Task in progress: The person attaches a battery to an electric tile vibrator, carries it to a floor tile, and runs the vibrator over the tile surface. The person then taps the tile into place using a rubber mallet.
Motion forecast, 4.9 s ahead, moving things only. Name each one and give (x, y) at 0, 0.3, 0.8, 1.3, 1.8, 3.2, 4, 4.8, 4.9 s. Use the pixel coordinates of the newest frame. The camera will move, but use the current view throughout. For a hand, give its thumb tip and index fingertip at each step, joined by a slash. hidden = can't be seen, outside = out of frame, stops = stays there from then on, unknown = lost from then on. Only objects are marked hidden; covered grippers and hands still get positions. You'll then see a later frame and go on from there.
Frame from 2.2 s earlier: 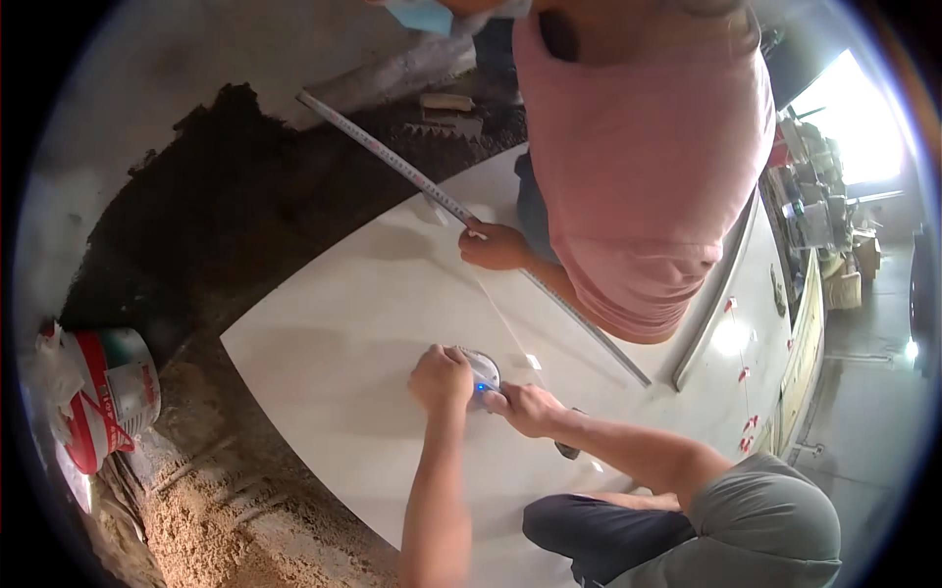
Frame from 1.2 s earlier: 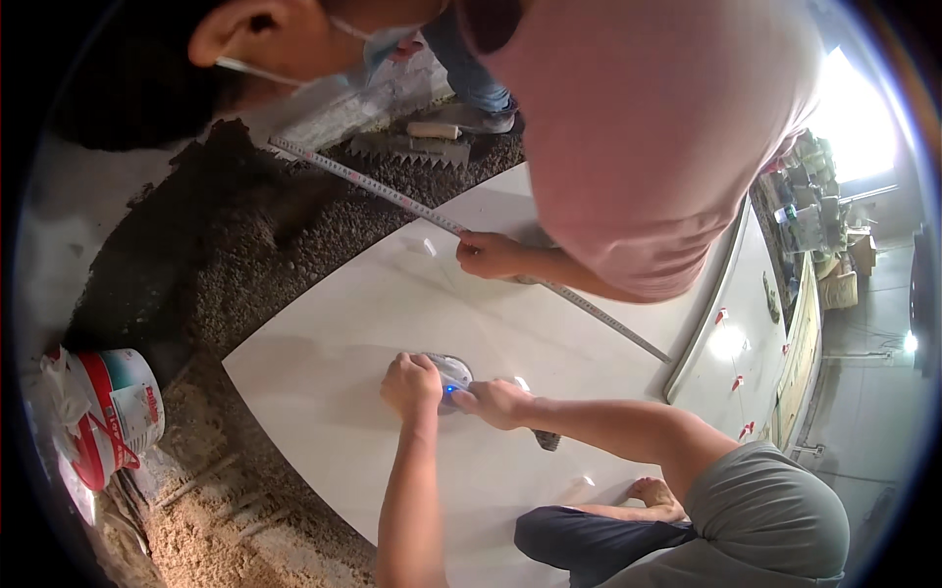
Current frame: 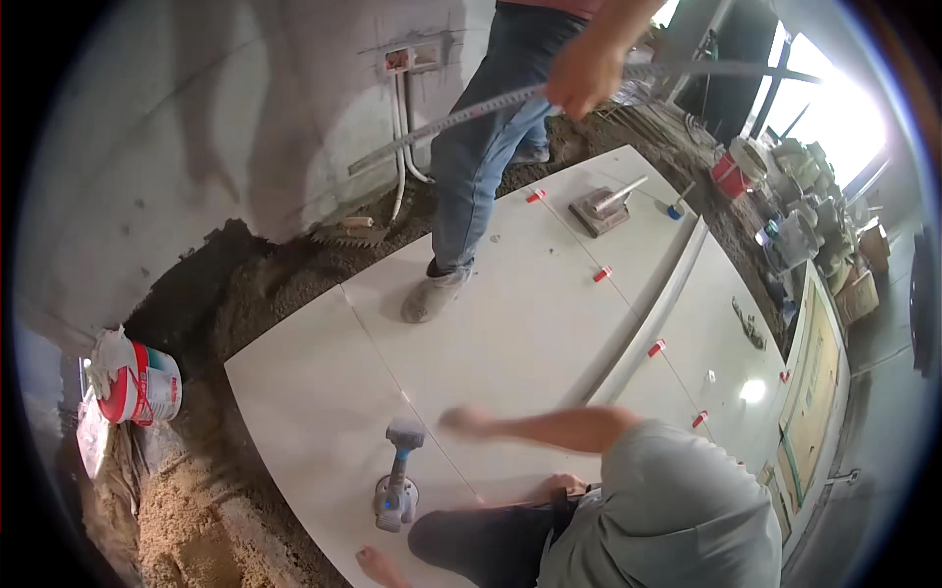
blue and grey electric tile vibrator: (396, 485) (396, 485) (396, 485) (396, 485) (386, 507) (387, 520) (315, 463) (279, 341) (277, 342)
left hand: (364, 538)/(368, 543) (401, 573)/(395, 579) (443, 587)/outside outside outside (457, 523)/(446, 552) (404, 506)/(393, 534) (270, 371)/(277, 386) (273, 373)/(281, 388)
right hand: (440, 424)/(438, 419) (553, 226)/(561, 193) (511, 288)/(505, 264) (284, 370)/(261, 351) (402, 496)/(389, 481) (418, 465)/(390, 454) (363, 453)/(344, 448) (306, 366)/(325, 359) (300, 365)/(329, 360)

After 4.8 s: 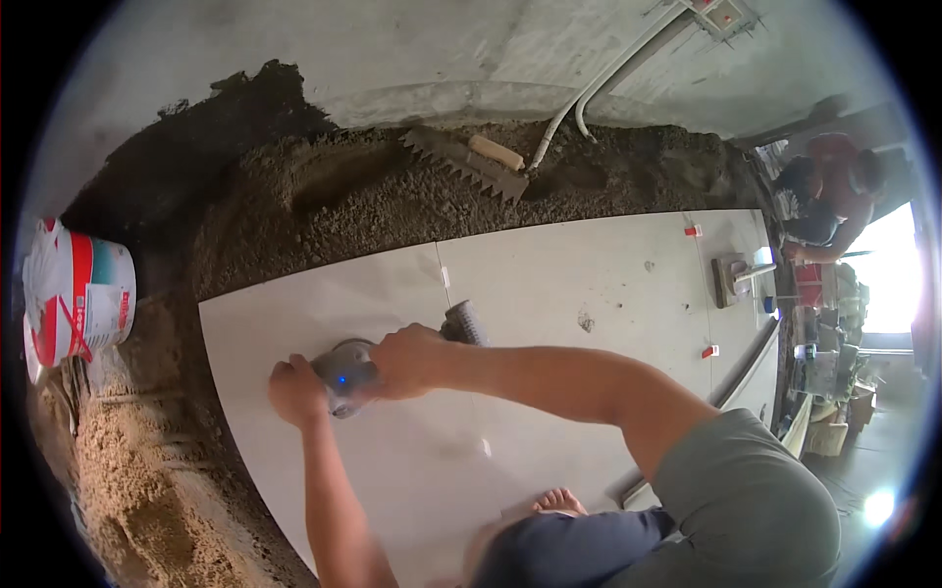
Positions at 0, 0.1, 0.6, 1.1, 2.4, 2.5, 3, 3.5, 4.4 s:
blue and grey electric tile vibrator: (350, 376) (331, 358) (330, 346) (342, 365) (225, 318) (266, 321) (387, 318) (393, 314) (388, 522)
left hand: (293, 354)/(298, 374) (297, 357)/(303, 377) (317, 370)/(324, 390) (333, 390)/(335, 406) (262, 347)/(265, 363) (293, 343)/(296, 361) (366, 332)/(370, 350) (367, 338)/(369, 356) (381, 466)/(391, 470)
right hand: (368, 385)/(396, 371) (359, 382)/(406, 378) (369, 392)/(410, 385) (369, 403)/(409, 398) (289, 375)/(334, 376) (325, 376)/(368, 376) (415, 368)/(452, 369) (417, 366)/(458, 367) (425, 471)/(450, 433)

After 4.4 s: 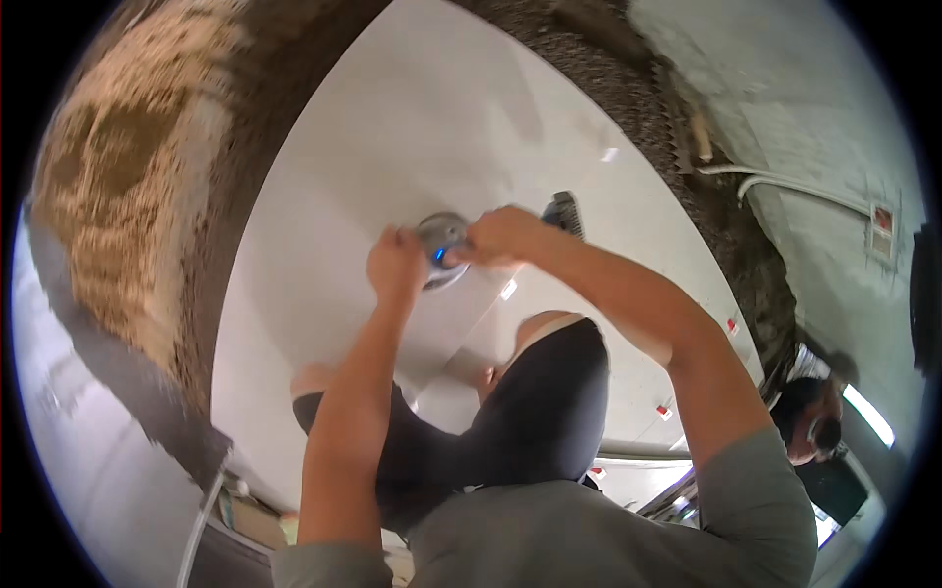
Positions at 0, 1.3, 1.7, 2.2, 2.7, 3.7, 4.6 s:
blue and grey electric tile vibrator: (445, 251) (404, 347) (387, 342) (341, 358) (322, 376) (292, 420) (289, 466)
left hand: (406, 232)/(405, 245) (402, 362)/(398, 370) (385, 352)/(388, 354) (333, 466)/(331, 487) (340, 461)/(337, 482) stops
right hand: (452, 263)/(492, 256) (437, 356)/(446, 331) (427, 350)/(425, 331) (338, 362)/(359, 346) (318, 386)/(341, 370) (282, 429)/(299, 406) (281, 474)/(289, 451)

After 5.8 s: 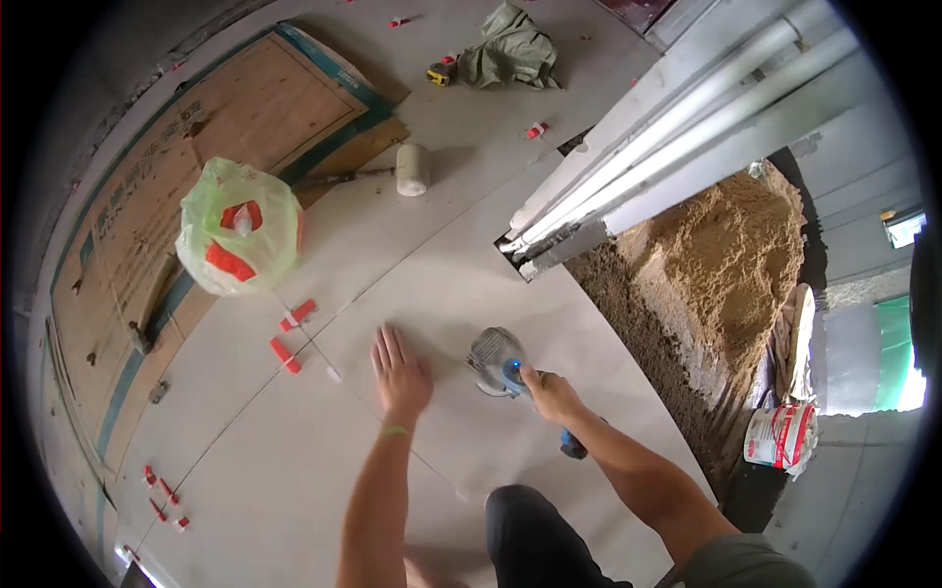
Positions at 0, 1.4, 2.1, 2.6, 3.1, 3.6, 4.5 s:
blue and grey electric tile vibrator: (509, 369) (463, 257) (597, 395) (597, 369) (547, 462) (522, 453) (633, 517)
left hand: (425, 360)/(392, 330) (421, 315)/(395, 278) (408, 311)/(384, 275) (413, 306)/(388, 273) unknown
right hand: (520, 367)/(526, 391) (485, 255)/(472, 305) (613, 397)/(595, 435) (603, 366)/(592, 410) (561, 465)/(552, 494) (532, 461)/(525, 487) (652, 518)/(628, 535)

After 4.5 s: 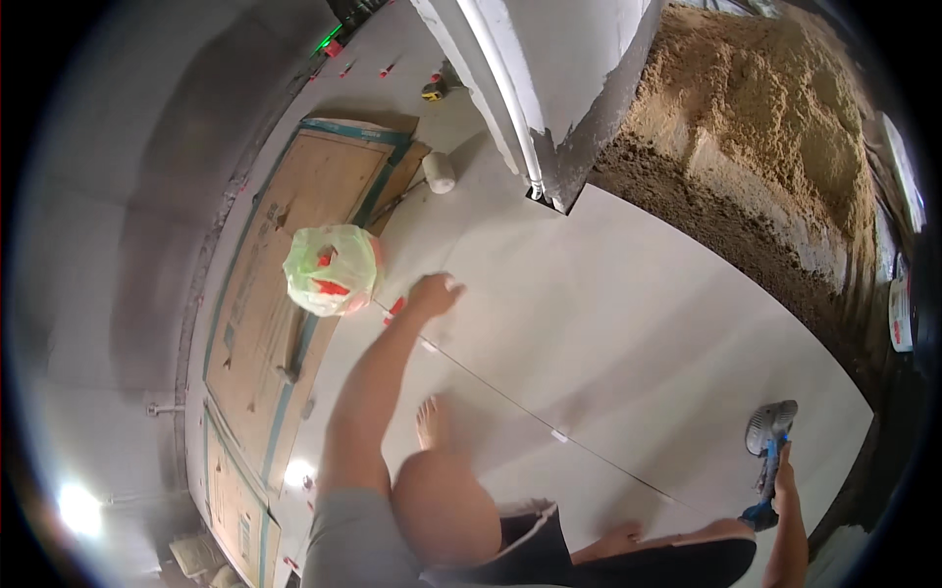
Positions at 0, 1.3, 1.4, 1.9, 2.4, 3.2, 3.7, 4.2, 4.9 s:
white-headed rubber mallet: (433, 175) (606, 308) (608, 314) (652, 361) (593, 331) (688, 191) hidden hidden hidden
left hand: (472, 290)/(459, 280) (546, 233)/(547, 223) (572, 224)/(571, 206) (601, 220)/(590, 200) (594, 221)/(578, 198) (582, 212)/(574, 204) (577, 215)/(568, 214) (590, 216)/(588, 214) (591, 217)/(591, 212)
right hand: (793, 444)/(770, 469) (618, 332)/(613, 347) (649, 340)/(639, 358) (711, 394)/(705, 413) (675, 370)/(657, 398) (709, 209)/(708, 241) (689, 201)/(702, 195) (721, 200)/(729, 189) (737, 219)/(753, 219)

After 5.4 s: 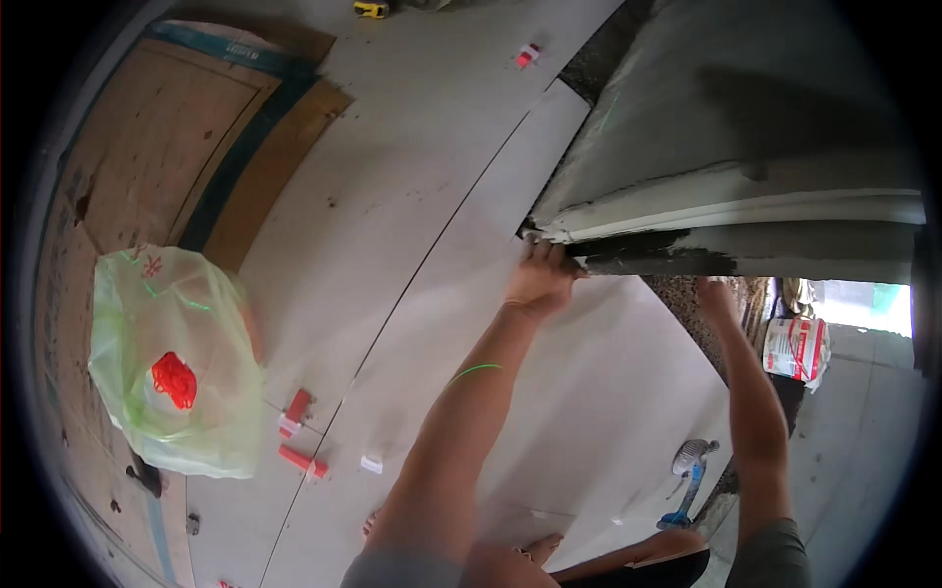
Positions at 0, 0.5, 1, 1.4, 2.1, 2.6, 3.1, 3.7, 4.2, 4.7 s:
white-headed rubber mallet: hidden (666, 288) (626, 363) (508, 239) (571, 132) (541, 134) (559, 131) (563, 142) (543, 160) (510, 229)
left hand: (579, 272)/(567, 261) (578, 273)/(567, 264) (512, 281)/(490, 241) (458, 305)/(430, 258) (461, 314)/(434, 265) (472, 316)/(445, 264) unknown
right hand: (694, 278)/(697, 295) (679, 296)/(682, 319) (633, 391)/(627, 402) (520, 303)/(523, 269) (526, 168)/(551, 148) (547, 156)/(556, 142) (535, 159)/(545, 143) (536, 176)/(547, 148) (518, 207)/(538, 181) (505, 283)/(519, 249)

